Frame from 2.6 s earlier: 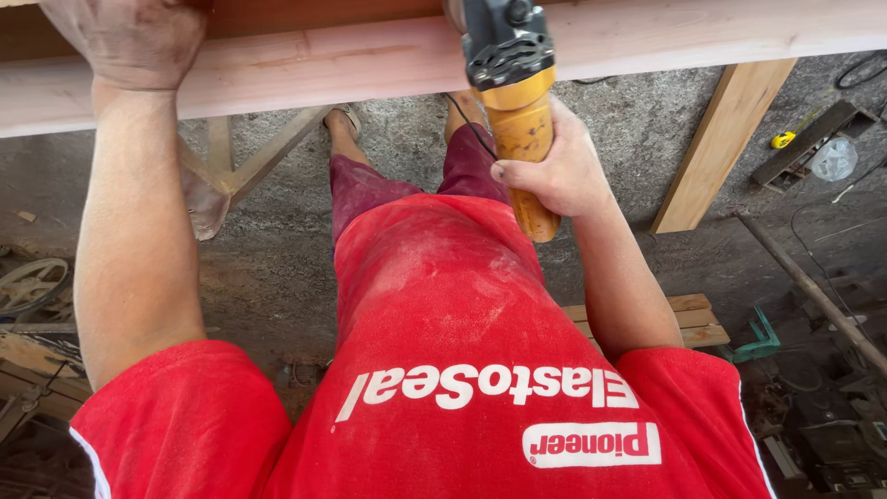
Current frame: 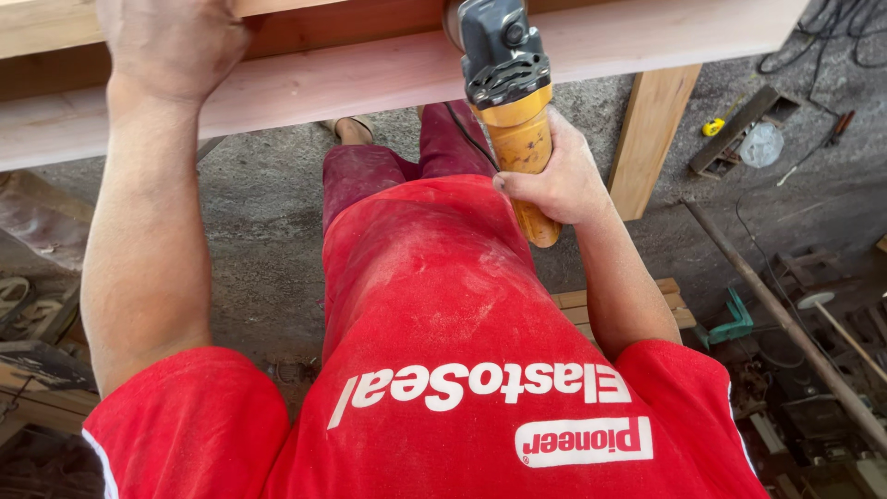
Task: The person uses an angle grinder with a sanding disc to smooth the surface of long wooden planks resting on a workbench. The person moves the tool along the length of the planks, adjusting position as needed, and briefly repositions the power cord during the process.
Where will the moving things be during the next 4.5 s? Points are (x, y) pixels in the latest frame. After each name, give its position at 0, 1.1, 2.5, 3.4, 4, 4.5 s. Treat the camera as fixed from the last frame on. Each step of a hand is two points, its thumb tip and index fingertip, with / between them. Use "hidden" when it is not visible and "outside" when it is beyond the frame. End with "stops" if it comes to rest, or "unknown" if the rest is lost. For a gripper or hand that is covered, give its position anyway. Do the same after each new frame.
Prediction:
yellow angle grinder with sanding disc: (514, 114) (777, 97) (606, 124) (486, 75) (320, 59) (394, 8)
long tan plank with dark knot: (263, 21) outside outside outside stops
left hand: (200, 13)/(222, 9) (148, 10)/outside outside outside outside unknown
right hand: (499, 179)/(510, 122) (724, 152)/(729, 110) (573, 181)/(577, 142) (459, 145)/(464, 107) (319, 139)/(323, 86) (355, 81)/(369, 49)

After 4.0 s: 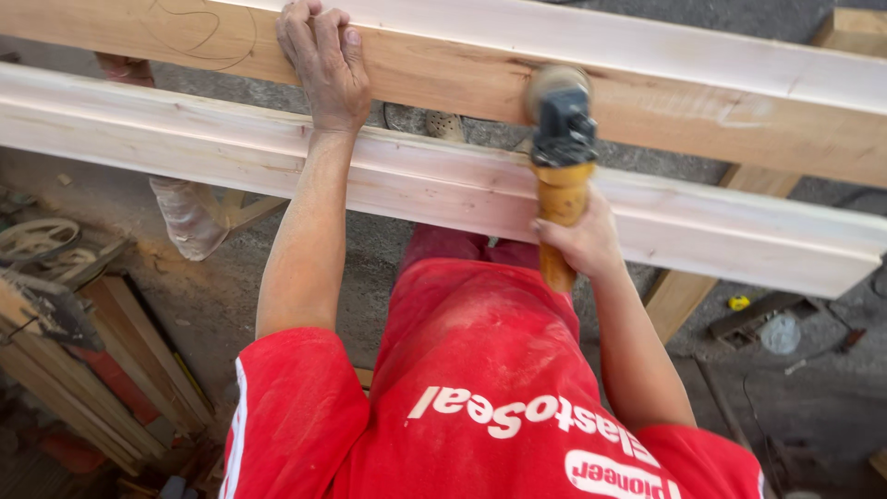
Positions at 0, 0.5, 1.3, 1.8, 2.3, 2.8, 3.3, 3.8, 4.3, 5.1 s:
yellow angle grinder with sanding disc: (563, 177) (640, 167) (728, 189) (693, 174) (735, 182) (758, 187) (749, 193) (778, 204) (726, 176) (651, 136)
right hand: (539, 227)/(552, 193) (593, 201)/(599, 182) (684, 208)/(684, 195) (663, 203)/(670, 182) (705, 206)/(710, 185) (735, 207)/(734, 183) (726, 211)/(723, 191) (748, 217)/(743, 198) (698, 207)/(702, 184) (620, 169)/(627, 149)

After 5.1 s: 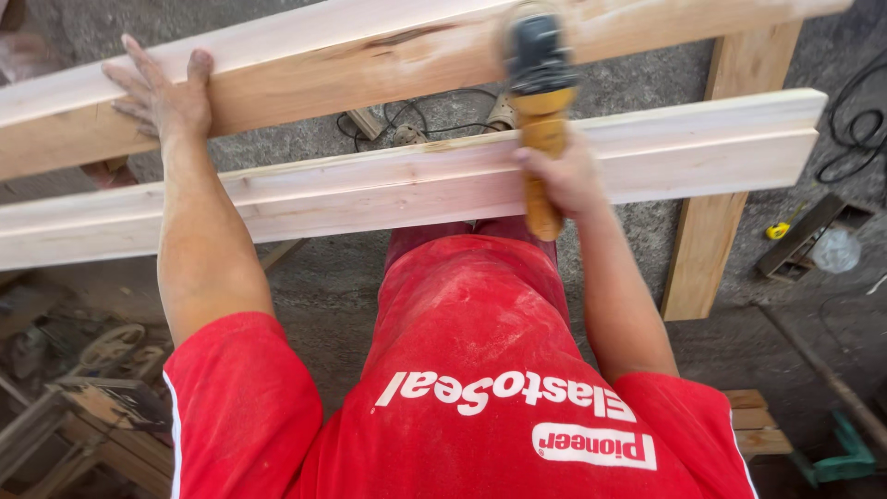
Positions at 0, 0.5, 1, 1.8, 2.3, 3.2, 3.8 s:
yellow angle grinder with sanding disc: (542, 114) (407, 121) (539, 87) (529, 44) (760, 235) (816, 89) (535, 42)
left hand: (208, 54)/(124, 33) (232, 52)/(152, 42) (225, 65)/(211, 59) (463, 232)/(463, 210) (467, 25)/outside (462, 45)/(504, 18) (523, 207)/(537, 185)
right hand: (522, 152)/(530, 132) (402, 165)/(413, 136) (518, 133)/(519, 119) (527, 107)/(530, 76) (724, 230)/(721, 210) (750, 124)/(751, 80) (533, 82)/(529, 67)

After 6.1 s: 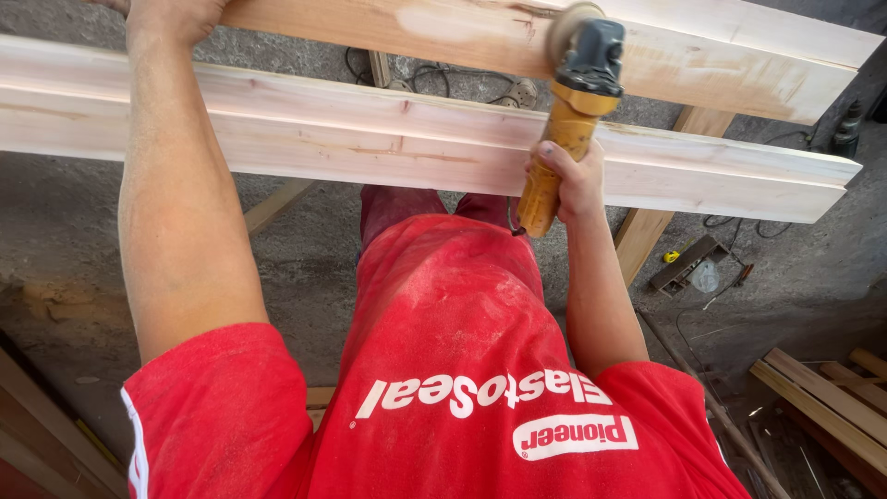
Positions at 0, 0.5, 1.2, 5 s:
yellow angle grinder with sanding disc: (577, 114) (507, 115) (542, 120) (410, 69)
right hand: (544, 144)/(546, 135) (488, 162)/(495, 139) (517, 156)/(524, 137) (405, 124)/(416, 99)

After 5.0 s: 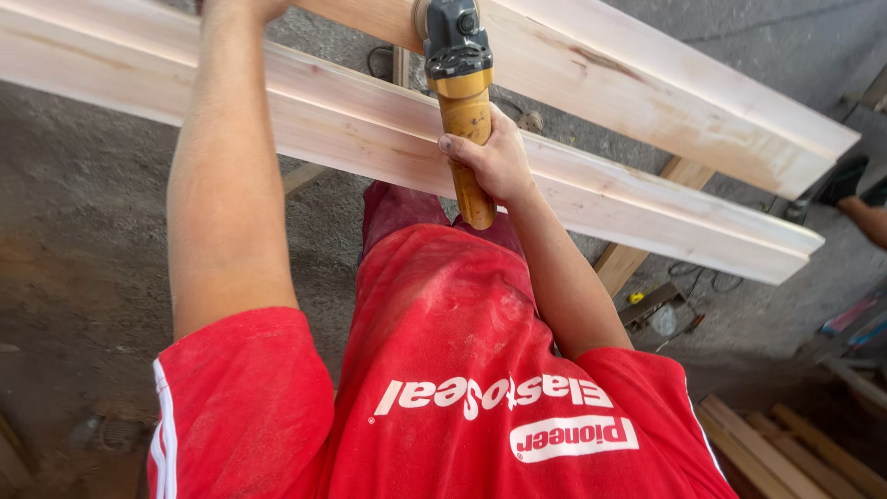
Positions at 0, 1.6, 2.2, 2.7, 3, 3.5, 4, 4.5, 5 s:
yellow angle grinder with sanding disc: (463, 97) (528, 144) (684, 177) (730, 191) (687, 177) (757, 205) (766, 220) (759, 225) (745, 216)
right hand: (451, 145)/(461, 124) (509, 182)/(517, 160) (659, 198)/(654, 188) (703, 202)/(698, 195) (667, 200)/(666, 179) (735, 218)/(726, 207) (750, 231)/(738, 220) (747, 240)/(739, 224) (732, 234)/(725, 219)

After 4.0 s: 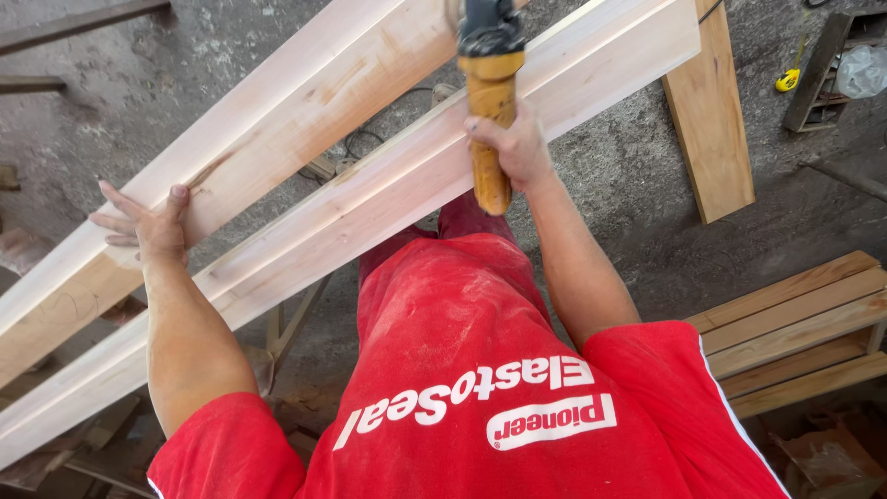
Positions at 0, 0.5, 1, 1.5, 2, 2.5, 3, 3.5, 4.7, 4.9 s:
yellow angle grinder with sanding disc: (491, 83) (485, 99) (462, 109) (446, 114) (455, 99) (391, 137) (416, 141) (455, 95) (490, 85) (420, 131)
left hand: (189, 191)/(99, 192) (178, 189)/(82, 189) (212, 193)/(107, 173) (284, 190)/(245, 130) (291, 183)/(236, 126) (274, 180)/(218, 124) (254, 193)/(202, 129) (268, 181)/(215, 129) (263, 192)/(206, 120) (263, 188)/(213, 127)
right hand: (468, 127)/(472, 112) (472, 140)/(474, 118) (454, 152)/(458, 128) (434, 155)/(438, 126) (443, 147)/(449, 122) (390, 181)/(394, 155) (406, 170)/(408, 147) (446, 138)/(448, 117) (468, 126)/(473, 112) (409, 169)/(411, 152)

